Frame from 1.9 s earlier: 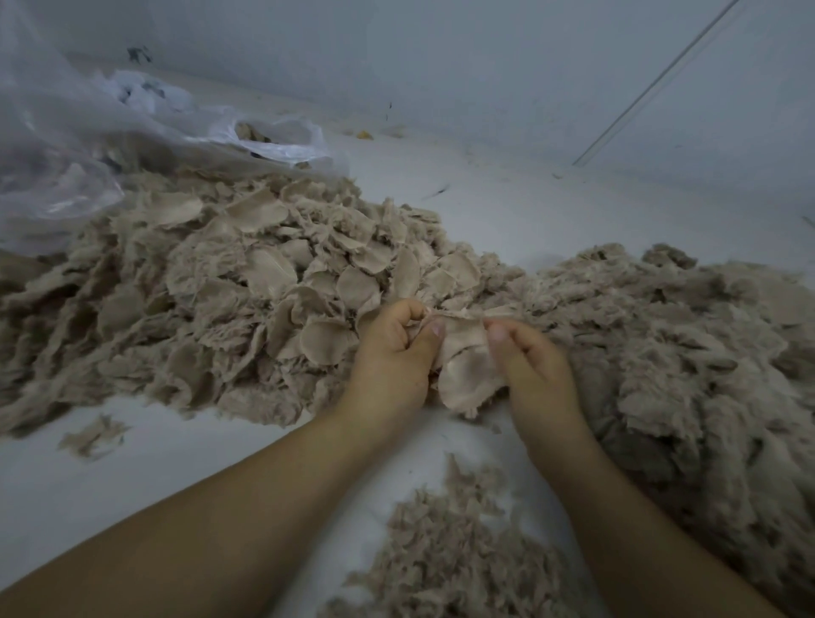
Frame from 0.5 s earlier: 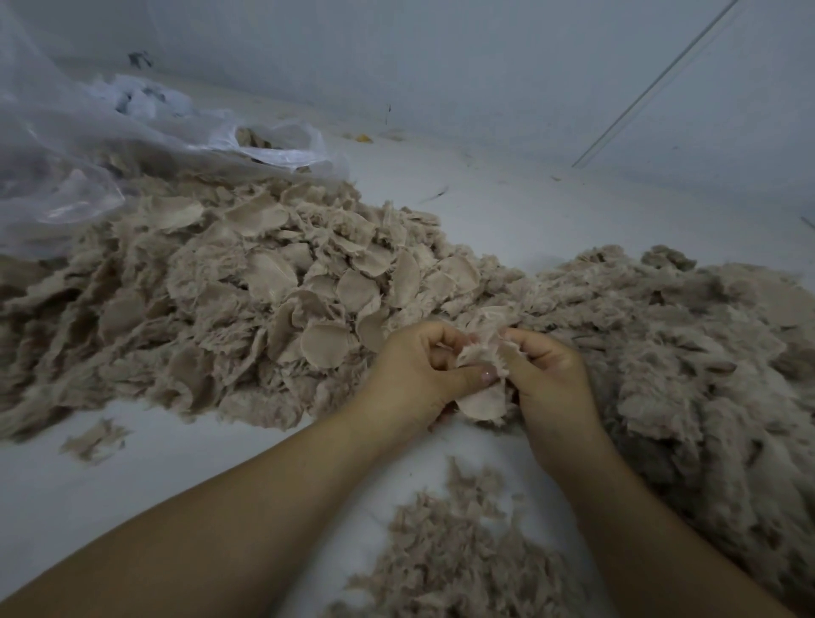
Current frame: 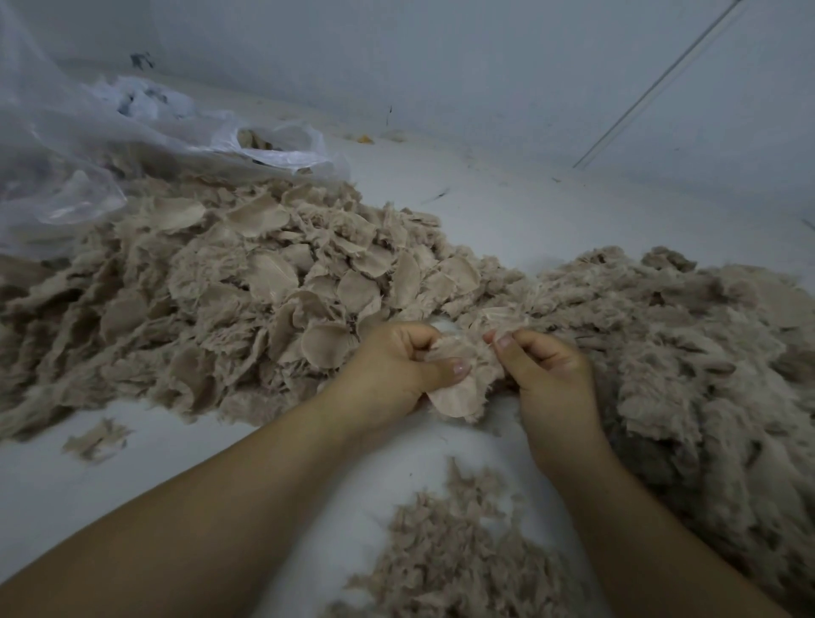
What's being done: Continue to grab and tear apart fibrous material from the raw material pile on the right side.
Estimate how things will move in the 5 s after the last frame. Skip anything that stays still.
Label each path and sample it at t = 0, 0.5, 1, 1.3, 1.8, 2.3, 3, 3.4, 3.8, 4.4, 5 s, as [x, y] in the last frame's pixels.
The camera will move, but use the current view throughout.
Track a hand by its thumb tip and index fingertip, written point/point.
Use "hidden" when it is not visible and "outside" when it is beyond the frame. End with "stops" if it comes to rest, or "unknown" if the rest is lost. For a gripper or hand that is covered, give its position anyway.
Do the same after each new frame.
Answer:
beige fibrous pad: [461, 378] [432, 342] [449, 346] [461, 359] [473, 373] [312, 170] hidden hidden hidden hidden hidden
beige fibrous pad: hidden hidden hidden hidden hidden hidden [472, 339] [432, 325] [465, 345] [469, 353] [458, 375]
left hand: [463, 367]/[452, 369] [436, 325]/[437, 325] [434, 314]/[428, 323] [464, 350]/[465, 347] [470, 364]/[450, 371] [411, 287]/[385, 258] [446, 333]/[459, 337] [416, 306]/[424, 329] [449, 322]/[444, 369] [452, 318]/[443, 362] [463, 355]/[434, 342]
right hand: [494, 337]/[482, 341] [480, 370]/[461, 375] [483, 337]/[477, 371] [488, 342]/[462, 364] [488, 336]/[470, 352] [518, 327]/[485, 339] [512, 324]/[483, 326] [484, 368]/[472, 335] [478, 334]/[473, 368] [477, 339]/[469, 362] [459, 365]/[479, 400]

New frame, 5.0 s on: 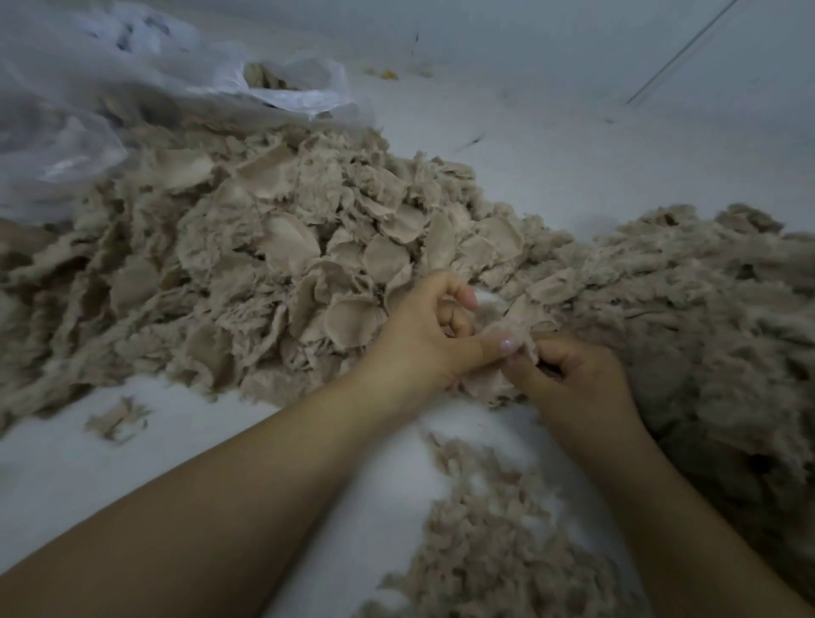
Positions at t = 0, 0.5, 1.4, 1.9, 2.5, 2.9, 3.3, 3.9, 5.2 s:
beige fibrous pad: hidden hidden hidden hidden [473, 325] [489, 338] [495, 343] [498, 351] [406, 217]
left hand: [507, 338]/[473, 321] [504, 309]/[482, 342] [484, 330]/[502, 317] [497, 347]/[492, 340] [448, 286]/[458, 322] [475, 308]/[482, 335] [453, 315]/[456, 316] [506, 305]/[483, 317] [424, 251]/[416, 235]
right hand: [501, 347]/[520, 386] [507, 324]/[512, 370] [540, 315]/[514, 301] [515, 343]/[498, 329] [524, 346]/[516, 350] [485, 335]/[491, 312] [512, 319]/[504, 329] [505, 324]/[502, 319] [548, 309]/[532, 314]

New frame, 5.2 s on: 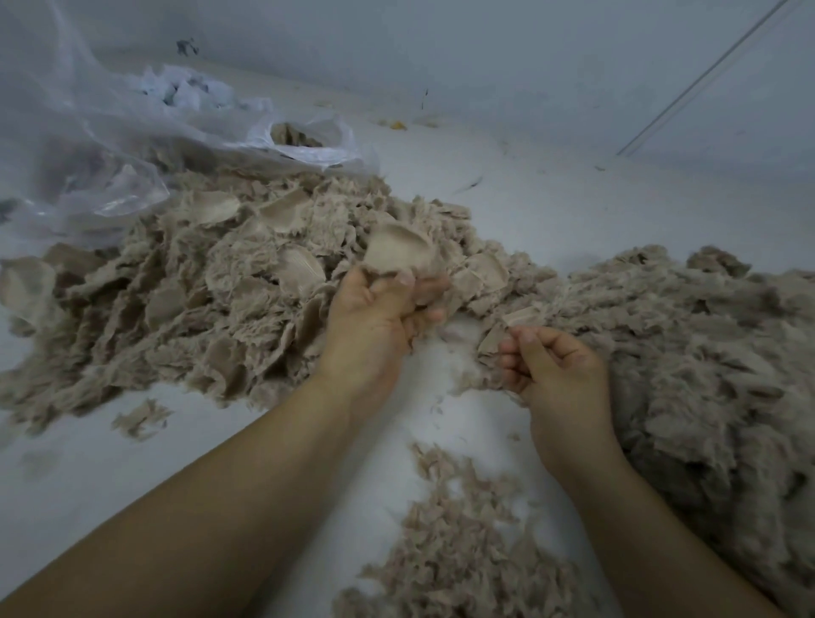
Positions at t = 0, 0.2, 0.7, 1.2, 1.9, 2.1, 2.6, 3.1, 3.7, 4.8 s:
beige fibrous pad: [401, 251] [377, 263] hidden hidden hidden hidden hidden hidden hidden hidden
beige fibrous pad: hidden hidden hidden hidden [481, 354] [487, 367] [487, 346] [472, 344] [472, 351] [490, 333]
left hand: [414, 280]/[408, 266] [488, 363]/[470, 325] [472, 352]/[472, 356] [495, 354]/[482, 371] [472, 328]/[458, 363] [478, 334]/[467, 357] [473, 340]/[475, 344] [471, 350]/[468, 342] [452, 310]/[460, 335] [471, 326]/[456, 371]
right hand: [524, 334]/[509, 337] [521, 335]/[507, 332] [533, 333]/[512, 325] [535, 328]/[515, 313] [497, 338]/[495, 342] [496, 326]/[476, 350] [501, 337]/[478, 343] [501, 338]/[480, 346] [503, 335]/[482, 344] [535, 320]/[508, 353]

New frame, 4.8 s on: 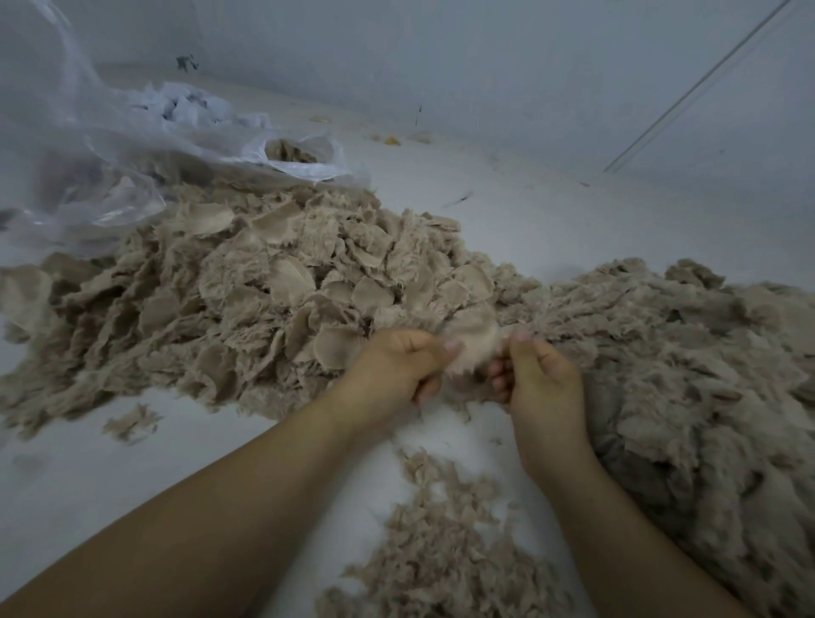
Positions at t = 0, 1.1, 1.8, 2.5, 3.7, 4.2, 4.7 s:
beige fibrous pad: hidden hidden [468, 400] [456, 369] [437, 360] [459, 364] [463, 374]
left hand: [454, 333]/[439, 377] [520, 342]/[536, 311] [471, 396]/[475, 399] [448, 339]/[456, 343] [453, 359]/[446, 334] [462, 353]/[451, 352] [473, 360]/[466, 363]
right hand: [516, 329]/[490, 360] [547, 334]/[536, 319] [546, 333]/[531, 320] [470, 343]/[452, 352] [454, 360]/[455, 352] [478, 344]/[468, 358] [481, 343]/[468, 352]

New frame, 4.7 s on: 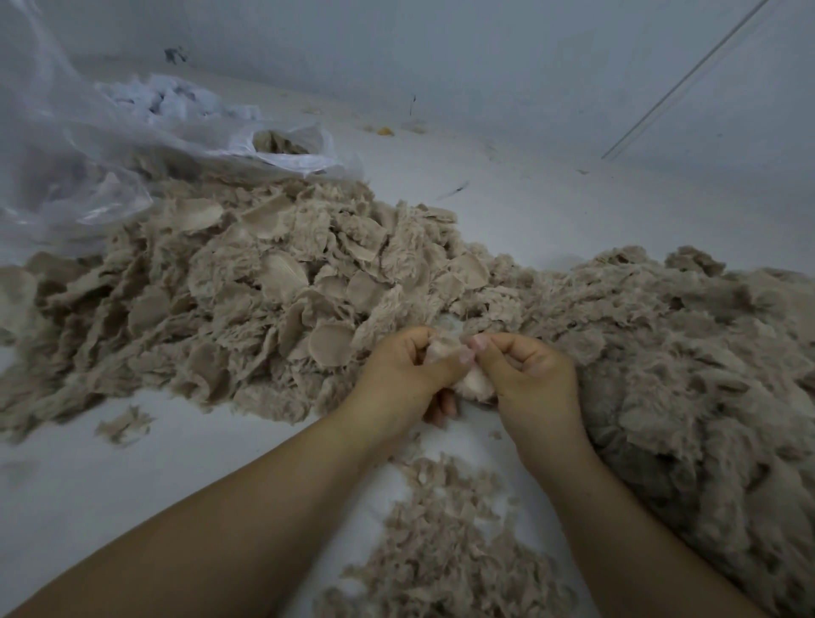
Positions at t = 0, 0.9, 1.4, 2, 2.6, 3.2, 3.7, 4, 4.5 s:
beige fibrous pad: [461, 368] [360, 259] [384, 275] stops
beige fibrous pad: hidden hidden [483, 361] [460, 349] [460, 356] [453, 352] [450, 363] [454, 375] [461, 374]
left hand: [471, 354]/[464, 357] [442, 313]/[431, 289] [471, 353]/[473, 361] [447, 357]/[454, 347] [447, 352]/[460, 345] [432, 338]/[438, 354] [430, 329]/[440, 352] [434, 345]/[444, 354] [450, 323]/[442, 347]
right hand: [478, 337]/[466, 346] [514, 331]/[497, 324] [505, 326]/[491, 321] [481, 332]/[475, 337] [469, 343]/[472, 335] [470, 345]/[472, 338] [467, 345]/[472, 338] [464, 351]/[470, 336] [463, 350]/[462, 351]

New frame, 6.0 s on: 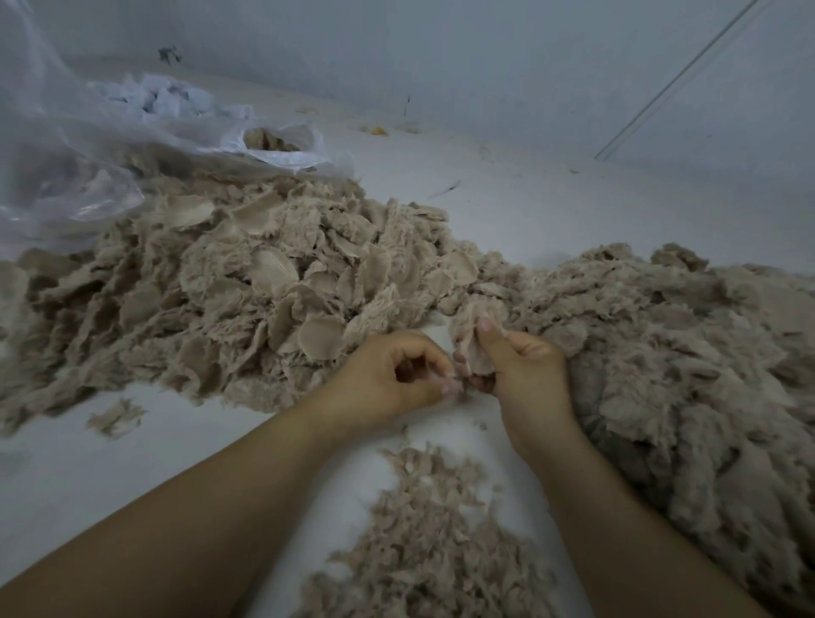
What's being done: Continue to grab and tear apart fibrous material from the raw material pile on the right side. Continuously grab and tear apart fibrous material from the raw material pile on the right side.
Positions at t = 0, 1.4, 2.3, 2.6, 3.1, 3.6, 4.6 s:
beige fibrous pad: [476, 338] [284, 246] stops
beige fibrous pad: hidden hidden hidden [462, 326] [467, 354] [447, 347] [456, 353]
left hand: [452, 382]/[448, 381] [467, 347]/[465, 353] [463, 339]/[463, 350] [470, 329]/[458, 317] [463, 352]/[461, 360] [447, 343]/[438, 335] [445, 341]/[445, 360]
right hand: [483, 316]/[472, 354] [543, 312]/[497, 307] [514, 311]/[482, 313] [517, 314]/[482, 317] [505, 313]/[481, 312] [458, 340]/[455, 335] [467, 329]/[451, 349]

